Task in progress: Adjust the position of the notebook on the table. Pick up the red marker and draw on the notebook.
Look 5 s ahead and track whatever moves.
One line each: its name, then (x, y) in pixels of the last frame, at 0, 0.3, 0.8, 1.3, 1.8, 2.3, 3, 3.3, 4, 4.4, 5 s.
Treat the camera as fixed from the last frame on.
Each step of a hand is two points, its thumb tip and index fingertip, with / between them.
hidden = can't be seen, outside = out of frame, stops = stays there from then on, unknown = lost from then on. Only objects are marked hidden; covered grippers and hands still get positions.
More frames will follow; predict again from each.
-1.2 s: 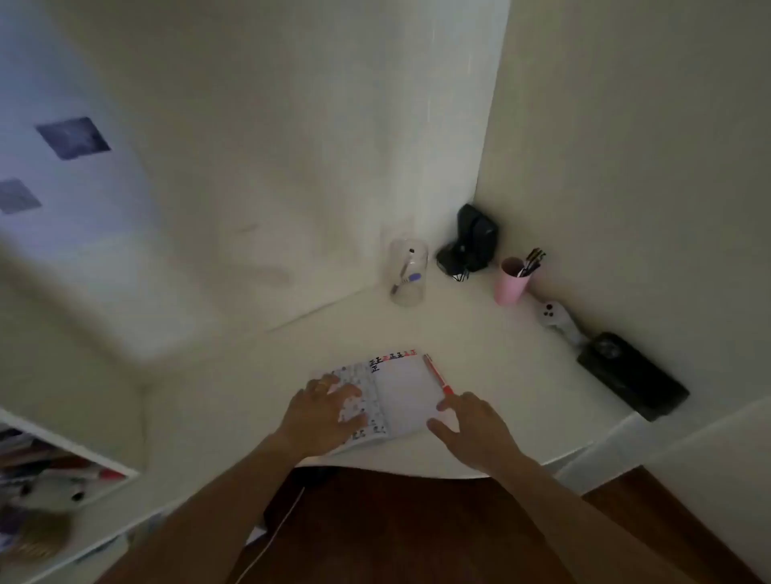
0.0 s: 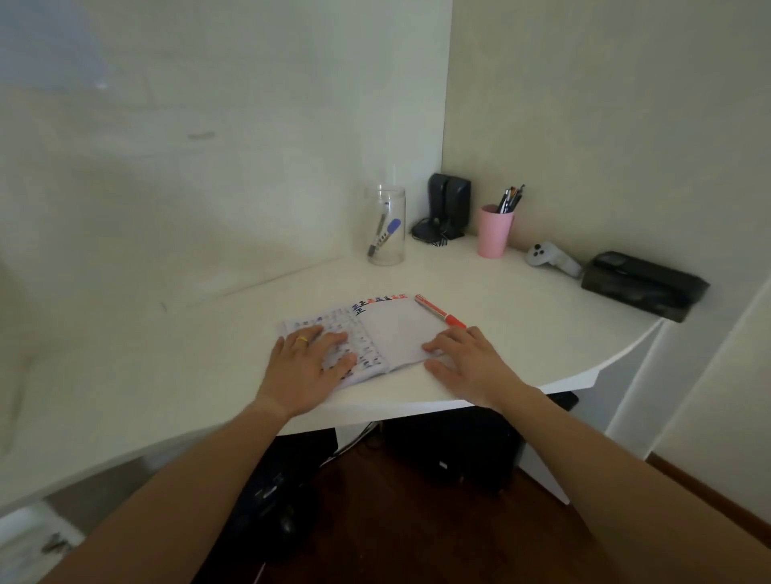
open notebook: (371, 342) (372, 338) (367, 336) (361, 326) stops
red marker: (441, 313) (434, 308) (381, 265) (385, 280) (406, 259) (401, 287) (400, 290) (400, 288) (401, 288) (404, 273) (392, 282)
red marker cap: (455, 323) (429, 308) (386, 283) (360, 293) (338, 274) (346, 306) (347, 307) (347, 307) (347, 307) (347, 306) (339, 291)
left hand: (351, 355)/(344, 338) (357, 340)/(349, 331) (374, 315)/(365, 301) (362, 294)/(356, 295) (329, 274)/(333, 288) (350, 307)/(347, 308) (350, 309)/(347, 308) (350, 307)/(347, 307) (351, 308)/(347, 307) (350, 305)/(349, 305) (340, 292)/(341, 288)
right hand: (429, 359)/(428, 354) (434, 309)/(438, 295) (379, 271)/(372, 266) (368, 279)/(366, 286) (390, 263)/(384, 263) (380, 295)/(379, 295) (380, 298)/(378, 299) (380, 295)/(378, 297) (380, 296)/(379, 298) (382, 277)/(382, 273) (381, 279)/(378, 277)

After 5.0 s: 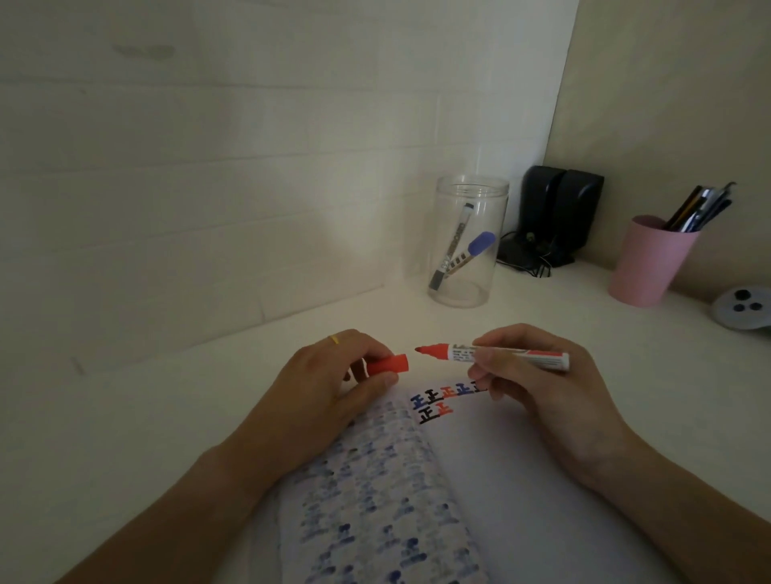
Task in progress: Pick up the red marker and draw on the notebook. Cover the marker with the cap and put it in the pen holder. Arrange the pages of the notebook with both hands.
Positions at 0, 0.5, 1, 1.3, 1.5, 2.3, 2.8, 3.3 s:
open notebook: (446, 488) (446, 488) (446, 488) (446, 488) (446, 488) (446, 488) (460, 517) (465, 517)
red marker: (493, 356) (462, 371) (472, 399) (468, 369) (506, 176) (473, 253) stops
red marker cap: (388, 365) (402, 372) (424, 358) (468, 321) (549, 141) (495, 232) stops
left hand: (392, 374)/(394, 363) (409, 378)/(410, 367) (418, 364)/(428, 326) (370, 344)/(372, 301) (352, 342)/(348, 308) (379, 360)/(364, 322) (427, 438)/(419, 400) (426, 435)/(425, 397)
right hand: (480, 357)/(473, 352) (466, 380)/(454, 364) (466, 411)/(472, 400) (472, 364)/(466, 310) (520, 167)/(565, 133) (492, 168)/(497, 169) (495, 424)/(498, 397) (496, 422)/(498, 395)

